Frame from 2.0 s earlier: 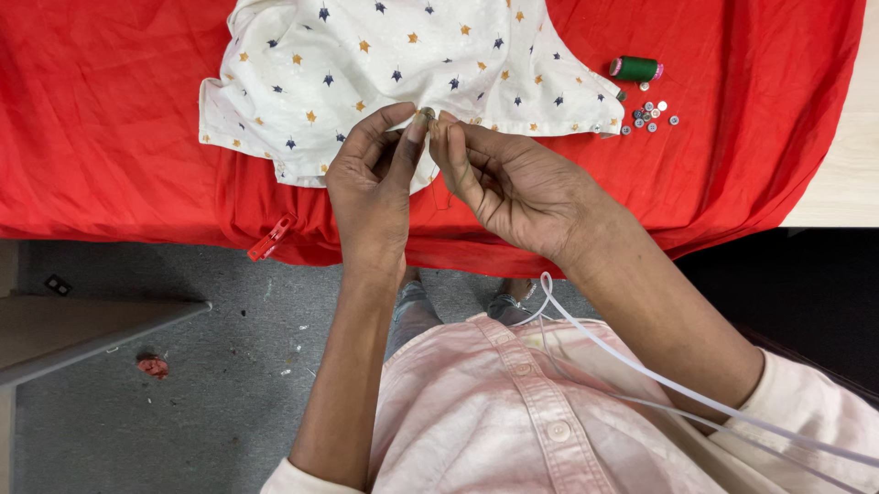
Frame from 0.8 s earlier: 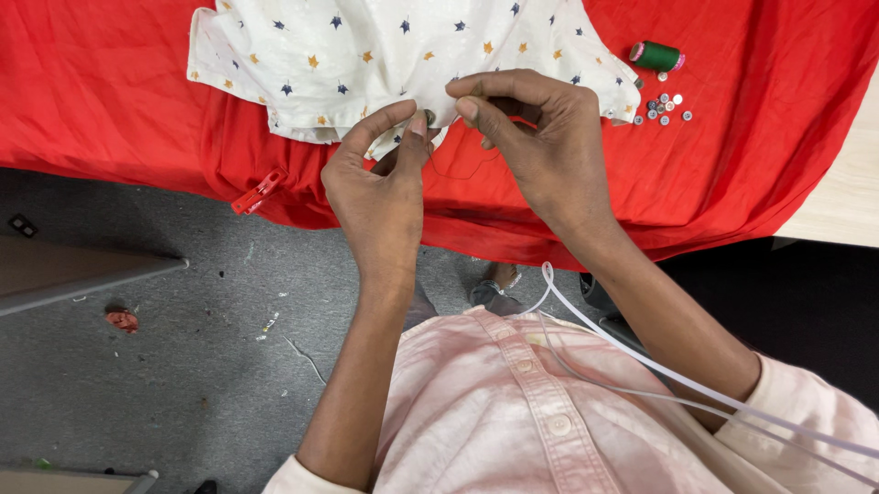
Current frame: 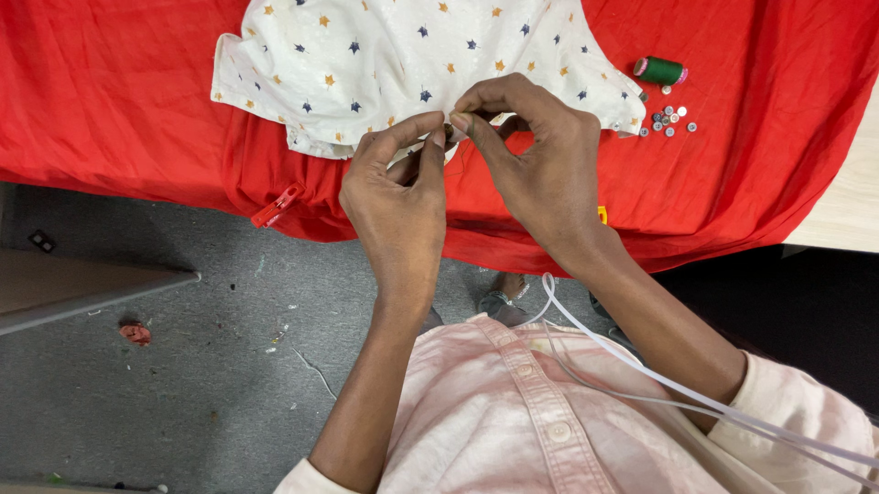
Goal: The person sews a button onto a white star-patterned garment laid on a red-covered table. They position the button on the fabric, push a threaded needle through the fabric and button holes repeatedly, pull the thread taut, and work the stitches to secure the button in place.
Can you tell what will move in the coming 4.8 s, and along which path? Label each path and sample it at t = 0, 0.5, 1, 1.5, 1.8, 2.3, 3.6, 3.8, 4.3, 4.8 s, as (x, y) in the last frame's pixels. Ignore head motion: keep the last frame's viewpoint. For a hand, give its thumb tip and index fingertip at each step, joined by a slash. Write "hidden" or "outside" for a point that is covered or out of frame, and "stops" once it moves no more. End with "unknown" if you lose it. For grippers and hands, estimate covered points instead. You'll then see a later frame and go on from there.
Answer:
white star-patterned garment: (419, 58) (427, 59) (434, 65) (447, 65) (452, 63) (457, 64) stops
dark round button: (448, 132) (446, 129) (451, 119) (452, 121) (454, 119) (458, 117) (456, 118) (454, 111) (457, 97) (451, 96)
sewing needle with green thread: (449, 123) (449, 122) hidden hidden hidden (473, 135) (472, 138) (472, 138) (526, 181) (564, 190)
left hand: (437, 138)/(439, 121) (439, 134)/(438, 115) (440, 126)/(434, 106) (441, 128)/(437, 108) (447, 124)/(440, 107) (449, 127)/(443, 104) (442, 134)/(439, 110) (440, 123)/(437, 99) (450, 104)/(438, 80) (443, 100)/(431, 80)
right hand: (460, 117)/(464, 106) (455, 122)/(458, 102) (479, 147)/(467, 143) (477, 129)/(467, 138) (478, 138)/(463, 143) (484, 132)/(467, 144) (483, 144)/(464, 135) (486, 151)/(478, 152) (537, 191)/(533, 194) (574, 194)/(569, 196)

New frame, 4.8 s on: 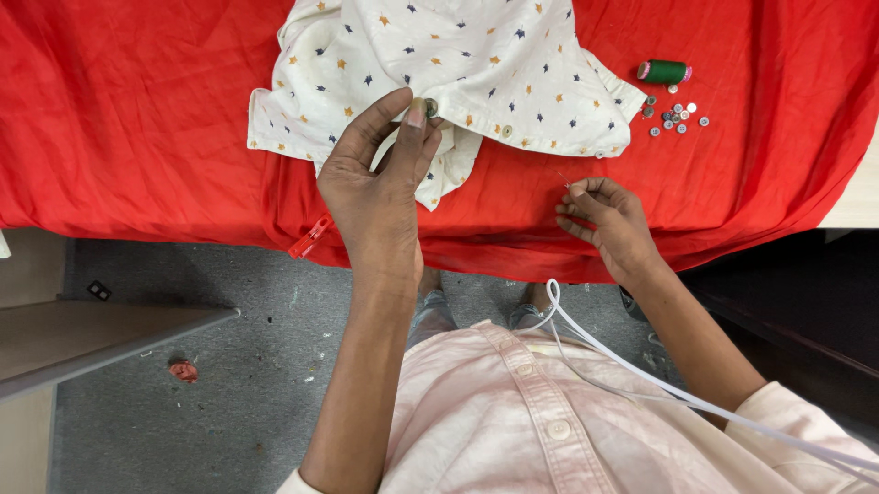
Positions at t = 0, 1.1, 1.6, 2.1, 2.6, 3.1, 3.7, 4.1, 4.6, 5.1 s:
dark round button: (430, 107) (405, 98) (398, 97) (395, 98) (400, 106) (394, 123) (402, 115) (402, 113) (393, 104) (414, 94)
sewing needle with green thread: (567, 187) (563, 184) (565, 185) (581, 180) (612, 169) (682, 110) (658, 149) stops
left hand: (421, 112)/(410, 93) (381, 126)/(381, 94) (373, 122)/(375, 96) (376, 126)/(370, 104) (390, 130)/(370, 102) (390, 130)/(368, 109) (392, 124)/(377, 108) (395, 121)/(377, 103) (395, 115)/(367, 93) (411, 109)/(392, 83)
right hand: (577, 189)/(573, 192) (573, 191)/(570, 196) (575, 195)/(573, 198) (592, 190)/(589, 190) (616, 185)/(615, 180) (685, 112)/(684, 118) (672, 141)/(672, 146) (663, 149)/(659, 148) (667, 153)/(661, 161) (651, 155)/(638, 169)

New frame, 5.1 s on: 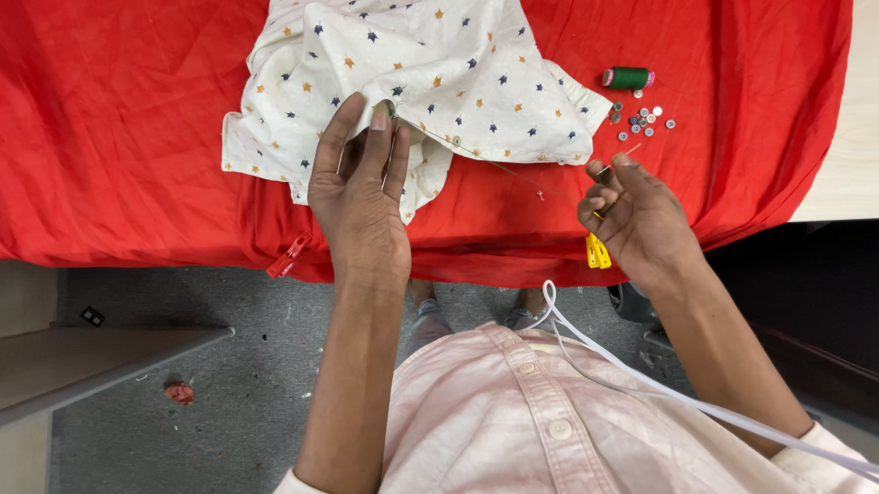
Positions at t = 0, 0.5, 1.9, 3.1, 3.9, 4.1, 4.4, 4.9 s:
dark round button: (387, 108) (387, 115) (388, 110) hidden hidden hidden hidden (350, 102)
sewing needle with green thread: (626, 154) (502, 148) (550, 173) (568, 180) (582, 183) (585, 171) (556, 176) (509, 199)
left hand: (384, 123)/(365, 99) (381, 123)/(367, 101) (378, 130)/(363, 103) (361, 128)/(344, 104) (373, 147)/(378, 139) (363, 136)/(363, 125) (347, 126)/(338, 116) (356, 125)/(340, 98)
right hand: (624, 154)/(612, 169) (497, 155)/(496, 167) (549, 184)/(553, 192) (576, 191)/(569, 193) (584, 195)/(582, 206) (589, 181)/(584, 190) (565, 186)/(557, 194) (527, 213)/(515, 199)

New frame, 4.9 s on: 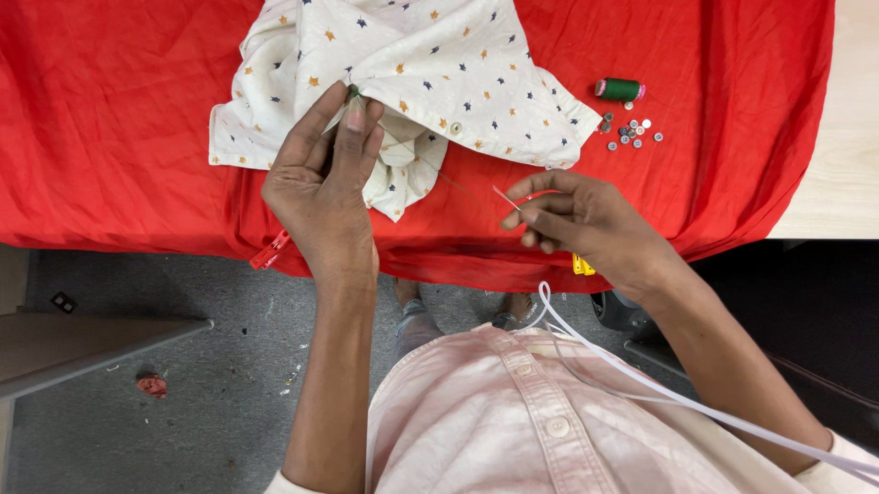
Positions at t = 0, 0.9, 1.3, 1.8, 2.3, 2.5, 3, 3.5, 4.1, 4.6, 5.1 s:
dark round button: (353, 93) (360, 100) hidden hidden hidden hidden hidden (415, 127) (421, 137) (430, 135) (431, 137)
sewing needle with green thread: (507, 199) (406, 116) (424, 112) (432, 88) (437, 140) (437, 134) (435, 135) (433, 140) (429, 159) stops
left hand: (359, 116)/(343, 89) (351, 111)/(349, 93) (379, 113)/(369, 96) (401, 122)/(414, 125) (402, 123)/(413, 129) (403, 125)/(414, 125) (407, 127)/(406, 122) (409, 133)/(401, 123) (415, 156)/(408, 134) (423, 150)/(414, 139) (426, 158)/(419, 141)
right hand: (524, 214)/(513, 200) (420, 139)/(397, 130) (442, 132)/(418, 128) (450, 95)/(447, 86) (460, 158)/(459, 148) (457, 147)/(456, 140) (455, 146)/(454, 139) (455, 161)/(447, 156) (442, 172)/(435, 171) (441, 155)/(441, 157) (442, 166)/(440, 160)

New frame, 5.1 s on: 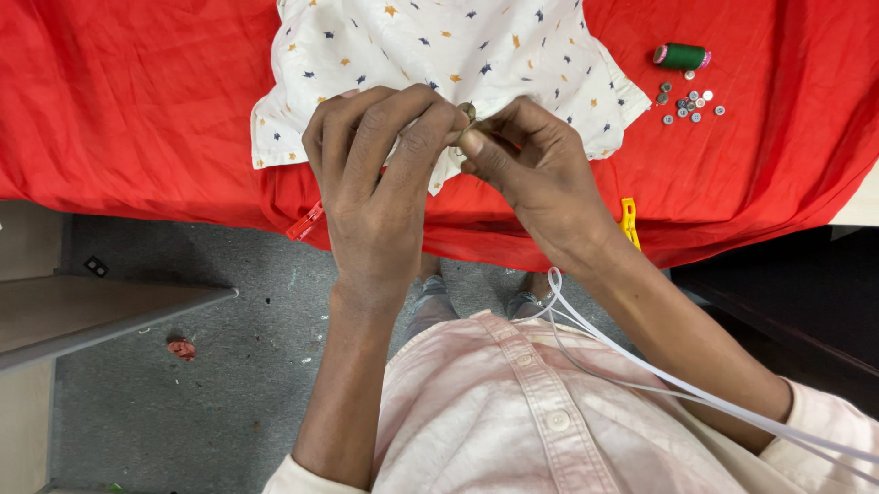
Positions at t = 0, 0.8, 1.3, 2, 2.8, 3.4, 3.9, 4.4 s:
white star-patterned garment: (442, 66) (440, 67) (442, 64) (462, 71) (411, 89) stops
dark round button: (467, 113) (475, 139) (489, 150) (462, 180) (438, 167) hidden hidden hidden
sewing needle with green thread: (463, 130) (474, 132) (505, 99) outside (806, 39) (800, 78) (689, 151) (654, 183)
left hand: (460, 136)/(455, 117) (458, 170)/(463, 135) (469, 180)/(477, 152) (441, 204)/(453, 179) (458, 162)/(469, 150) (431, 156)/(412, 165) (420, 161)/(412, 168) (404, 174)/(385, 168)
right hand: (475, 144)/(472, 139) (481, 133)/(479, 118) (514, 95)/(514, 95) outside (834, 17)/(793, 41) (824, 59)/(785, 85) (704, 157)/(693, 151) (673, 191)/(642, 156)

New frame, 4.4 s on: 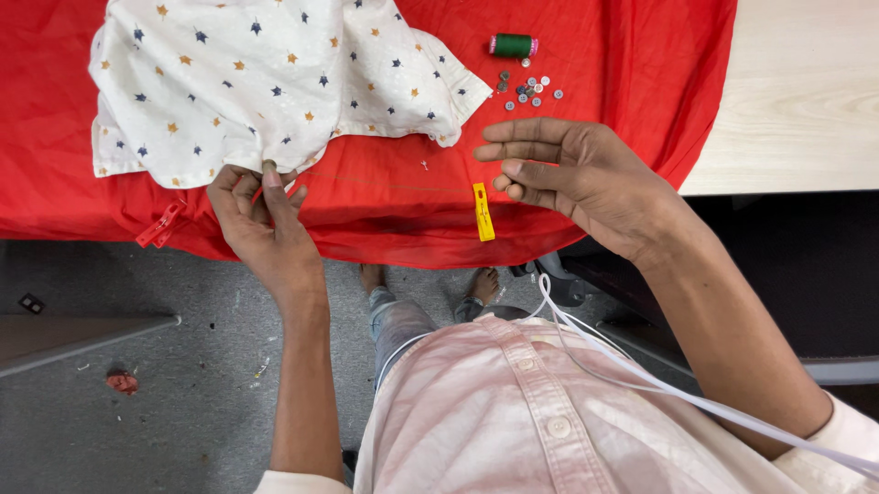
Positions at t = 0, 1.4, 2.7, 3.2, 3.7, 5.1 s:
white star-patterned garment: (268, 80) (249, 99) (252, 102) (248, 101) (247, 100) (262, 101)
dark round button: hidden (233, 155) (238, 148) (239, 149) (225, 160) (250, 134)
left hand: (269, 169)/(252, 163) (234, 168)/(218, 151) (250, 171)/(225, 145) (249, 170)/(223, 142) (247, 167)/(231, 146) (248, 150)/(251, 142)
right hand: (512, 168)/(490, 138) (257, 184)/(232, 164) (261, 181)/(234, 159) (257, 180)/(231, 158) (250, 163)/(222, 147) (315, 153)/(301, 150)

